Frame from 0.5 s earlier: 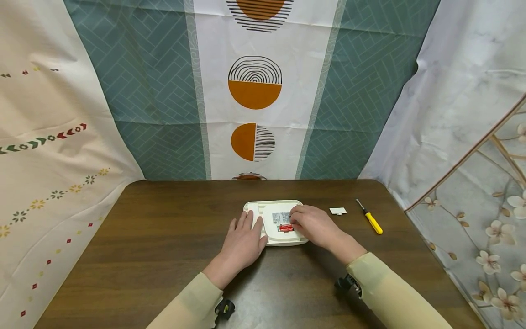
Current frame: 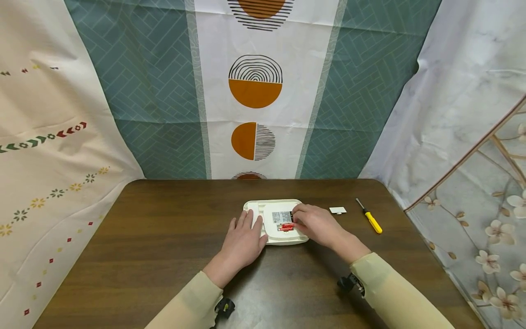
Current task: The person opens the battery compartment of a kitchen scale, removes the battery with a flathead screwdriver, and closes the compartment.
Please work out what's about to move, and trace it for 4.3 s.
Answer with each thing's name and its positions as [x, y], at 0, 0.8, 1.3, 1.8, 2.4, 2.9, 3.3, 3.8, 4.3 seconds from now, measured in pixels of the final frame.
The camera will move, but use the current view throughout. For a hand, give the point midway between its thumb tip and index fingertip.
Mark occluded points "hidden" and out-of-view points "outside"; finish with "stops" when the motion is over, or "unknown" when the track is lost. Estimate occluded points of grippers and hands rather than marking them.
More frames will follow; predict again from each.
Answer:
red battery: [288, 225] [302, 223] [316, 222] [330, 220] [345, 220] [352, 223] stops
right hand: [294, 226] [308, 227] [322, 227] [336, 226] [350, 228] [358, 231] [359, 235] stops

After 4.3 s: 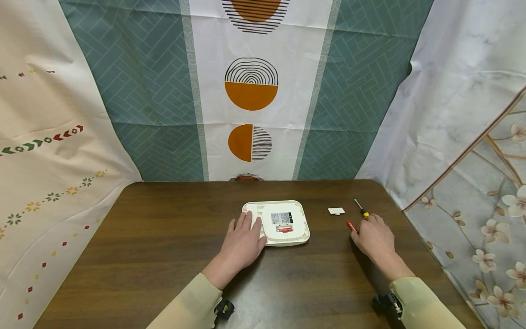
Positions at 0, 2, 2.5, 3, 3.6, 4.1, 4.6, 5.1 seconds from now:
right hand: [356, 238] [310, 222] [291, 229] [286, 232] stops

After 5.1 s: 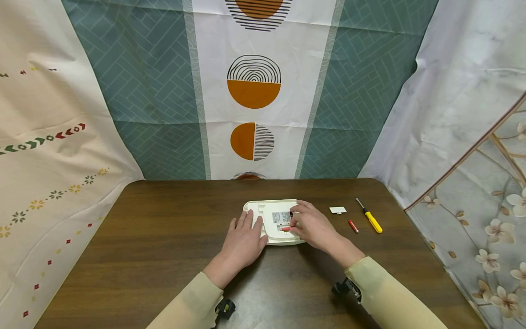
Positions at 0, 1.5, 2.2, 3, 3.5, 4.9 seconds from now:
red battery: [288, 228] [310, 221] [325, 219] [342, 220] [345, 223] [343, 226]
right hand: [290, 232] [312, 226] [328, 225] [347, 227] [350, 229] [347, 233]

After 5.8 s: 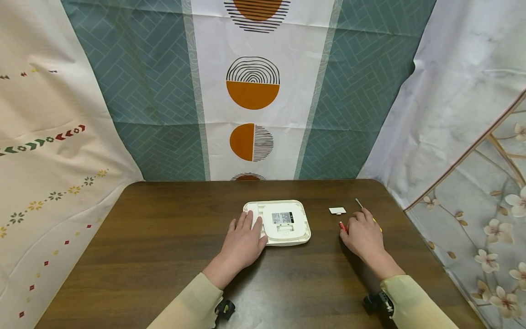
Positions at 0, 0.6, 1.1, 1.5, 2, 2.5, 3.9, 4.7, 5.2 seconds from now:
small white battery cover: [337, 210] [337, 210] [337, 211] [336, 210] [336, 210] [337, 209] [331, 207] [309, 210] [300, 216]
right hand: [346, 234] [342, 218] [340, 207] [340, 210] [338, 210] [339, 213] [333, 210] [313, 213] [305, 219]

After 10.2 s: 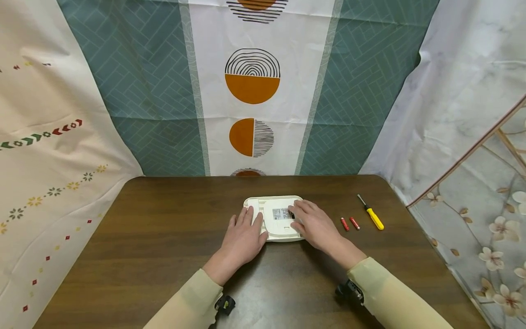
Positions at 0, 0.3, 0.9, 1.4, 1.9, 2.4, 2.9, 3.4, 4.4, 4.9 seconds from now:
white kitchen scale: [275, 218] [275, 218] [277, 219] [277, 219] [276, 219] [275, 219] [275, 219] [275, 220] [279, 213] [280, 209]
right hand: [288, 217] [289, 222] [290, 228] [290, 228] [290, 228] [288, 227] [288, 227] [288, 229] [288, 222] [295, 214]

